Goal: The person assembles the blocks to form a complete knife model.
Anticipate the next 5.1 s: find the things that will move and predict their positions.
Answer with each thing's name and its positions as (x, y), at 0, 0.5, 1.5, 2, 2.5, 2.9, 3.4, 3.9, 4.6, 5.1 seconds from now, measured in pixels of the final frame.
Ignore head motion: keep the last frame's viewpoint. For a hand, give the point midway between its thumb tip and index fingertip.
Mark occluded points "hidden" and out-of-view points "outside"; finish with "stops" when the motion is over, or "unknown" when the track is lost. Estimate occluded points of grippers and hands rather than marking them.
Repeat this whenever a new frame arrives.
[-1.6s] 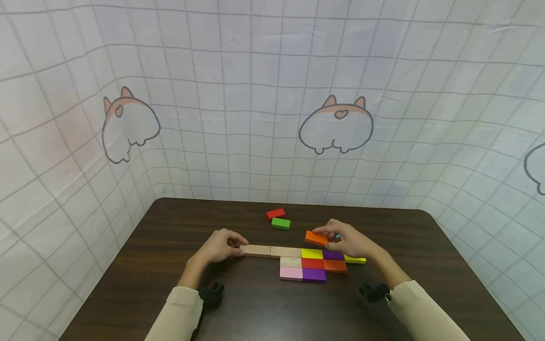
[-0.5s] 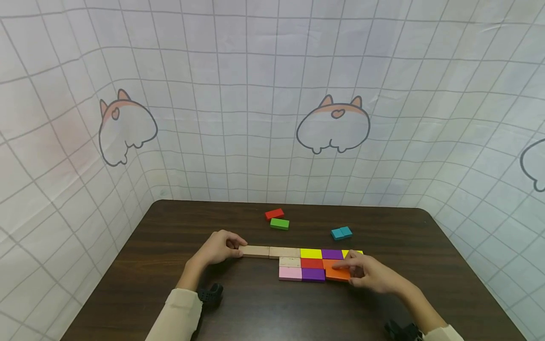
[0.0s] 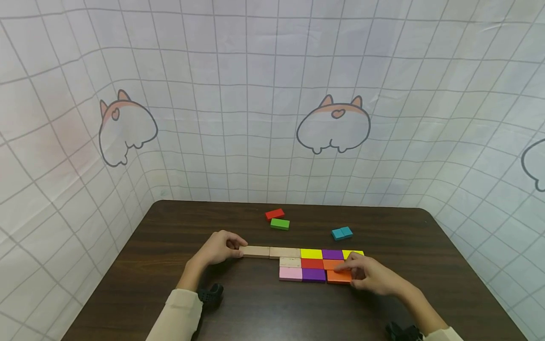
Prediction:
right hand: (339, 273) (341, 272) (340, 272) (336, 260) (306, 226) (289, 221) (285, 221) (281, 221) (284, 223) (288, 225)

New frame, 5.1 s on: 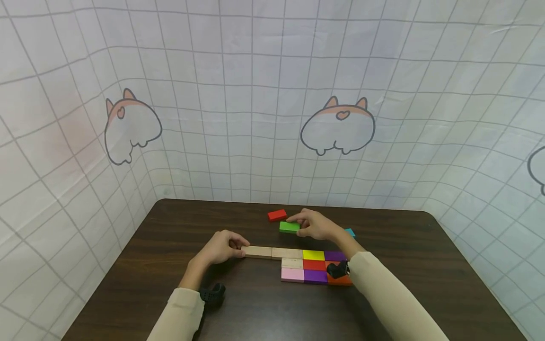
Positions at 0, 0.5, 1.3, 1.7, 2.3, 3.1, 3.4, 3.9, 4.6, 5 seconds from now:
green rectangular block: (290, 227) (296, 235) (303, 268) (303, 281) (300, 286) (299, 287) (297, 286) (293, 286) stops
right hand: (290, 226) (296, 233) (304, 265) (304, 278) (302, 283) (304, 285) (302, 283) (299, 283) (298, 283) (299, 258)

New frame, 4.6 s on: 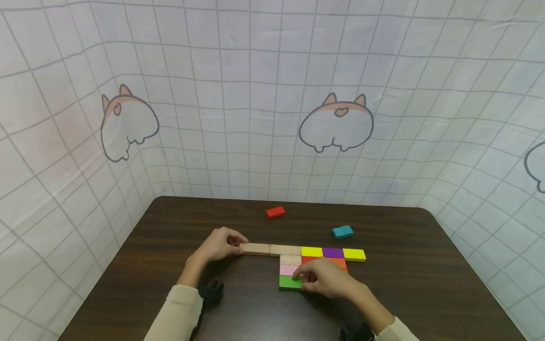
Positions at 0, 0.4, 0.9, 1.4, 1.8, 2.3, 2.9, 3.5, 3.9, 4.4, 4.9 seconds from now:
red rectangular block: (276, 212) (276, 212) (276, 212) (276, 212) (276, 212) (274, 213) (273, 215) (279, 216) (283, 219) (297, 228) (309, 237)
right hand: (296, 279) (297, 255) (286, 221) (283, 212) (280, 210) (276, 210) (276, 213) (281, 214) (286, 217) (299, 226) (310, 236)

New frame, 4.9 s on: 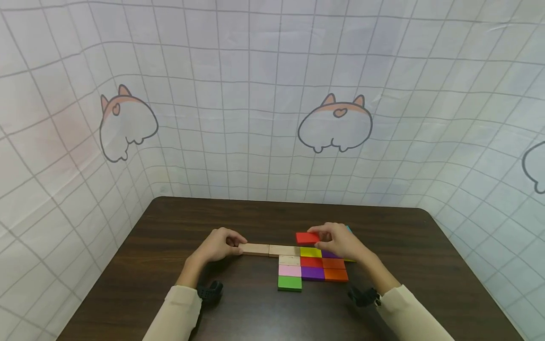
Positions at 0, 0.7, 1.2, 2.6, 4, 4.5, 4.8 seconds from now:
red rectangular block: (307, 238) (321, 263) (322, 278) (316, 286) stops
right hand: (309, 237) (323, 260) (323, 274) (319, 283) (317, 280) (329, 248) (343, 227)

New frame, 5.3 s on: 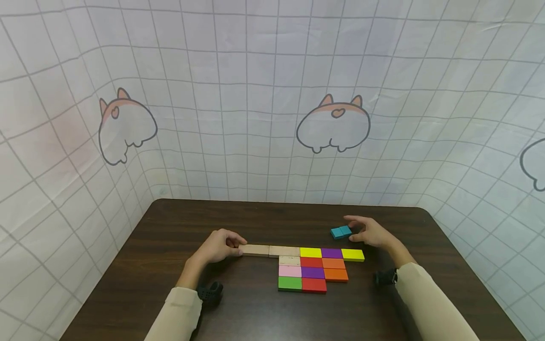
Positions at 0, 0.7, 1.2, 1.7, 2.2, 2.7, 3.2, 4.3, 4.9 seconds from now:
small teal square block: (346, 231) (346, 231) (347, 231) (349, 231) (352, 233) (356, 238) (359, 254) (353, 264) (351, 264)
right hand: (343, 225) (340, 229) (342, 228) (344, 229) (348, 232) (353, 237) (356, 251) (349, 260) (347, 261)

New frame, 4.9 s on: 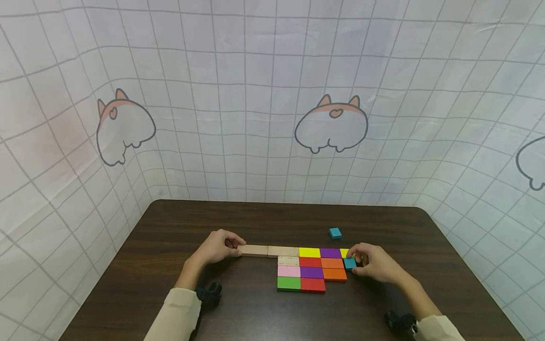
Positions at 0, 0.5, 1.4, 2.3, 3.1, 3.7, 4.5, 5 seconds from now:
small teal square block: (336, 233) (336, 233) (336, 233) (336, 233) (335, 233) (344, 239) (360, 261) (352, 279)
right hand: (346, 260) (346, 261) (347, 261) (336, 230) (333, 231) (342, 237) (358, 259) (349, 275)

